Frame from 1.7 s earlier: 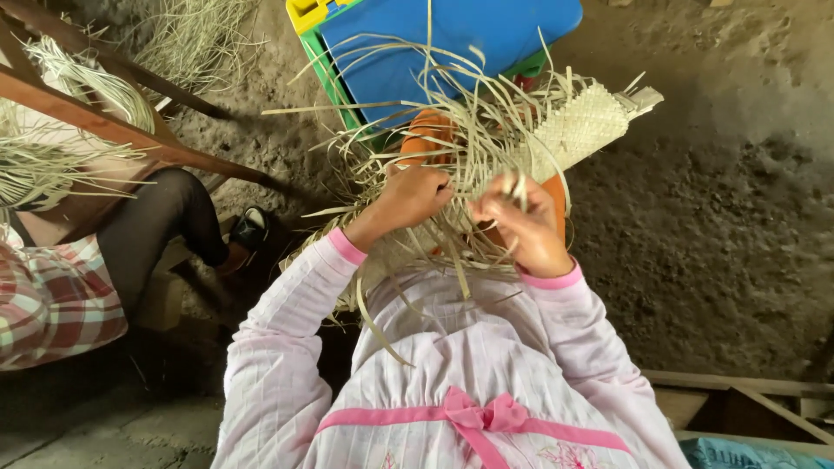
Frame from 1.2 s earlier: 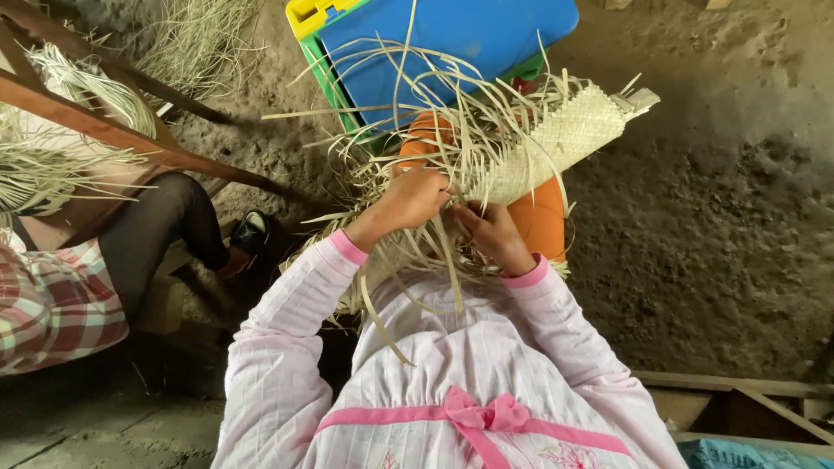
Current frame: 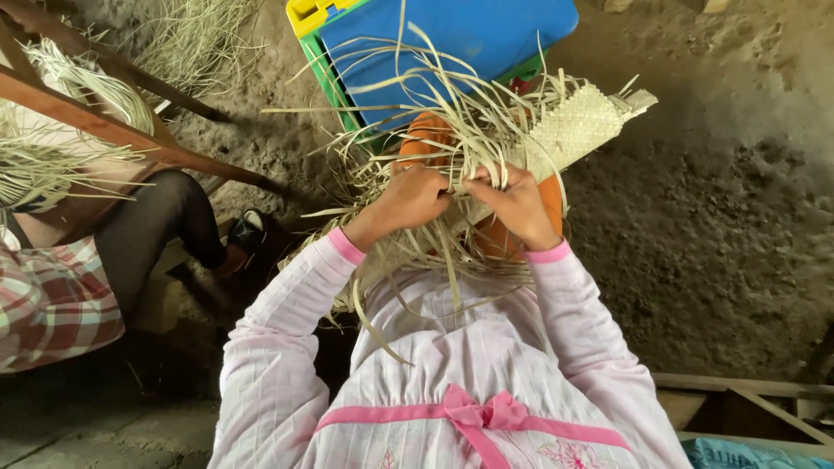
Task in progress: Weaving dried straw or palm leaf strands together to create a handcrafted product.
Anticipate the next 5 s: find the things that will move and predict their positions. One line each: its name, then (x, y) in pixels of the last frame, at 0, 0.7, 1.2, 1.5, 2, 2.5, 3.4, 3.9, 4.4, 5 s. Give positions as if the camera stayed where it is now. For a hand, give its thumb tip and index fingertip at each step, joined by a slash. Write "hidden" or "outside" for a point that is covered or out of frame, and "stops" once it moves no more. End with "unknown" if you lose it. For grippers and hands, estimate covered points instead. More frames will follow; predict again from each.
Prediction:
partly woven straw mat with loose strands: (489, 159) (491, 176) (491, 174) (491, 176) (476, 184) (489, 165) (491, 170) (494, 176) (484, 179) (489, 166)
left hand: (446, 197)/(432, 210) (456, 196)/(441, 206) (452, 196)/(440, 207) (456, 195)/(444, 207) (449, 207)/(441, 207) (453, 199)/(437, 208) (464, 193)/(446, 202) (462, 195)/(448, 206) stops
right hand: (465, 187)/(469, 184) (450, 226)/(456, 216) (463, 202)/(467, 197) (461, 209)/(457, 216) (486, 166)/(486, 169) (464, 190)/(468, 183) (473, 213)/(485, 202) (463, 211)/(465, 212) (480, 181)/(487, 183) (474, 180)/(481, 183)

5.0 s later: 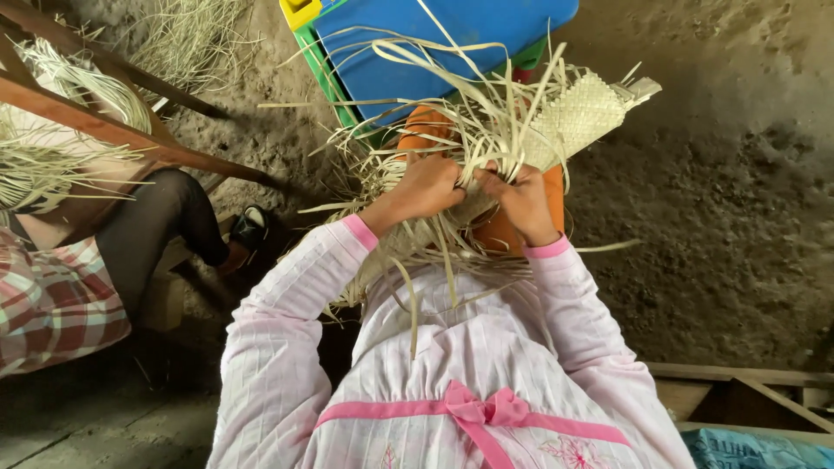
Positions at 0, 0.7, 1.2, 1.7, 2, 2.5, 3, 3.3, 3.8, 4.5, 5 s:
partly woven straw mat with loose strands: (489, 159) (490, 171) (485, 177) (488, 176) (474, 198) (467, 205) (480, 186) (479, 183) (484, 175) (488, 186) (483, 188)
left hand: (457, 194)/(446, 197) (473, 189)/(454, 194) (442, 186)/(446, 197) (443, 189)/(451, 208) (479, 148)/(494, 158) (456, 64)/(435, 7) (458, 212)/(460, 209) (454, 199)/(455, 179) (450, 195)/(453, 191) (460, 206)/(461, 207) (459, 181)/(456, 173)
right hand: (473, 173)/(481, 176) (478, 226)/(478, 217) outside/(786, 261) (740, 262)/(707, 288) (709, 199)/(699, 205) (481, 223)/(478, 216) (485, 216)/(484, 212) (475, 208)/(476, 204) (450, 204)/(455, 193) (493, 212)/(505, 196) (482, 213)/(487, 205)

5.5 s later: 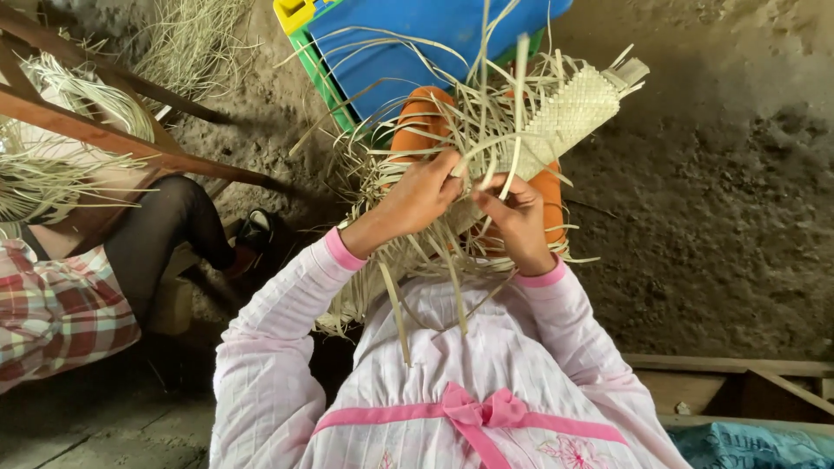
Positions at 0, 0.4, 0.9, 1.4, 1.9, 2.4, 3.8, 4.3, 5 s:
partly woven straw mat with loose strands: (482, 169) (486, 176) (487, 167) (487, 174) (488, 176) (486, 176) (474, 194) stops
left hand: (463, 186)/(457, 181) (459, 218)/(454, 211) (464, 187)/(460, 182) (474, 202)/(470, 198) (460, 207)/(452, 213) (468, 176)/(469, 165) (440, 9)/outside unknown
right hand: (471, 194)/(476, 186) (475, 229)/(483, 217) (468, 196)/(468, 194) (467, 241)/(473, 225) (470, 235)/(477, 221) (475, 234)/(490, 224) (472, 261)/(477, 257) (694, 315)/(693, 300) (645, 210)/(676, 206)

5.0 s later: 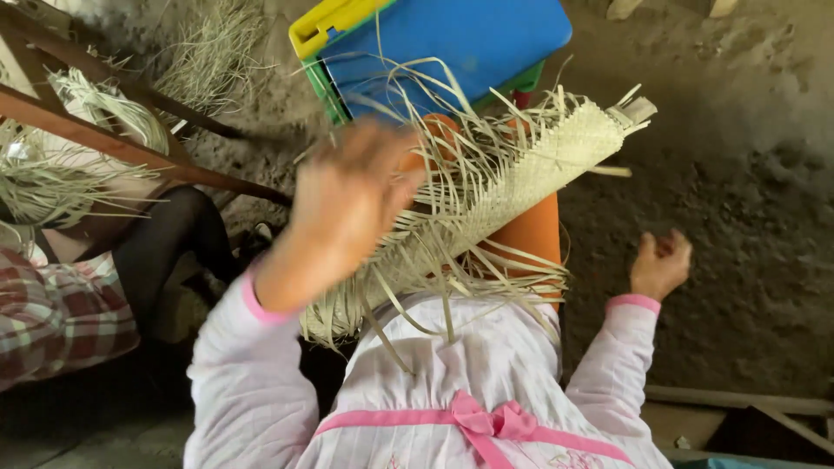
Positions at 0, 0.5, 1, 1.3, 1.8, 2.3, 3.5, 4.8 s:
partly woven straw mat with loose strands: (472, 211) (447, 215) (430, 202) (418, 227) (433, 224) (446, 216) (450, 206) (452, 200)
left hand: (424, 171)/(421, 141) (418, 216)/(412, 223) (412, 223)/(413, 220) (314, 202)/(314, 182) (342, 197)/(358, 175) (424, 206)/(411, 225) (417, 209)/(412, 225) (422, 213)/(420, 227)
right hand: (639, 234)/(669, 230) (457, 202)/(452, 199) (436, 218)/(425, 215) (427, 219)/(430, 223) (453, 198)/(452, 196) (450, 195)/(449, 198) (425, 231)/(423, 230) (443, 210)/(441, 217)

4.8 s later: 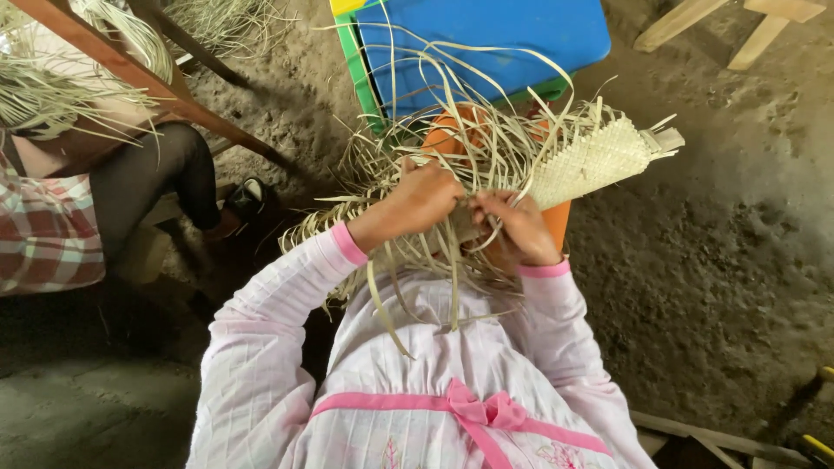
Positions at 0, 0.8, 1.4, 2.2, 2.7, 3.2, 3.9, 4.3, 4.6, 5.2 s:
left hand: (449, 197)/(444, 211) (452, 195)/(443, 209) (464, 198)/(446, 209) (473, 202)/(449, 217) (460, 205)/(448, 217) (469, 203)/(449, 215) stops
right hand: (478, 198)/(473, 204) (480, 185)/(483, 181) (464, 239)/(472, 234) (474, 211)/(472, 218) (480, 199)/(477, 192) (480, 220)/(483, 214) (481, 222)/(483, 218) (475, 223)/(474, 226) (513, 185)/(511, 191) (497, 190)/(505, 191)

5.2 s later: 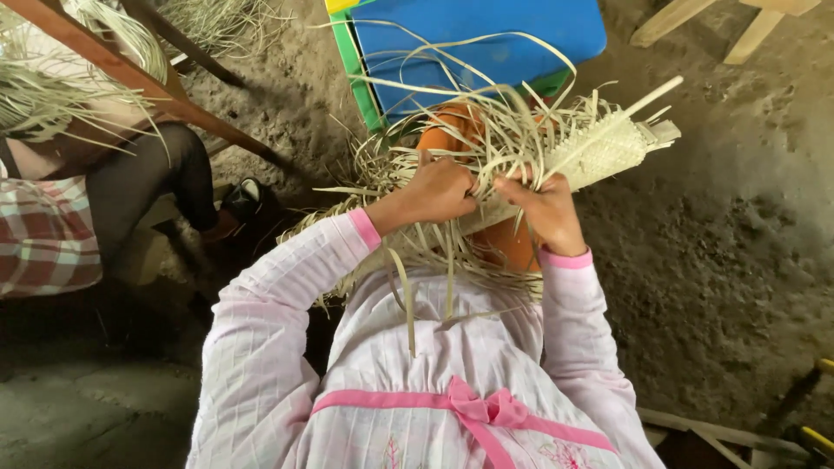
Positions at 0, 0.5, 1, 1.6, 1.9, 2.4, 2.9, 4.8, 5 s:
left hand: (467, 200)/(455, 207) (482, 200)/(463, 206) (479, 194)/(464, 205) (473, 204)/(462, 204) (474, 198)/(465, 195) (476, 201)/(467, 199) (485, 199)/(469, 196) unknown
right hand: (495, 185)/(503, 186) (481, 229)/(487, 214) (487, 209)/(486, 221) (514, 179)/(513, 190) (498, 191)/(499, 192) (503, 186)/(505, 187) (483, 224)/(488, 218) (740, 313)/(719, 299) (690, 279)/(694, 279)

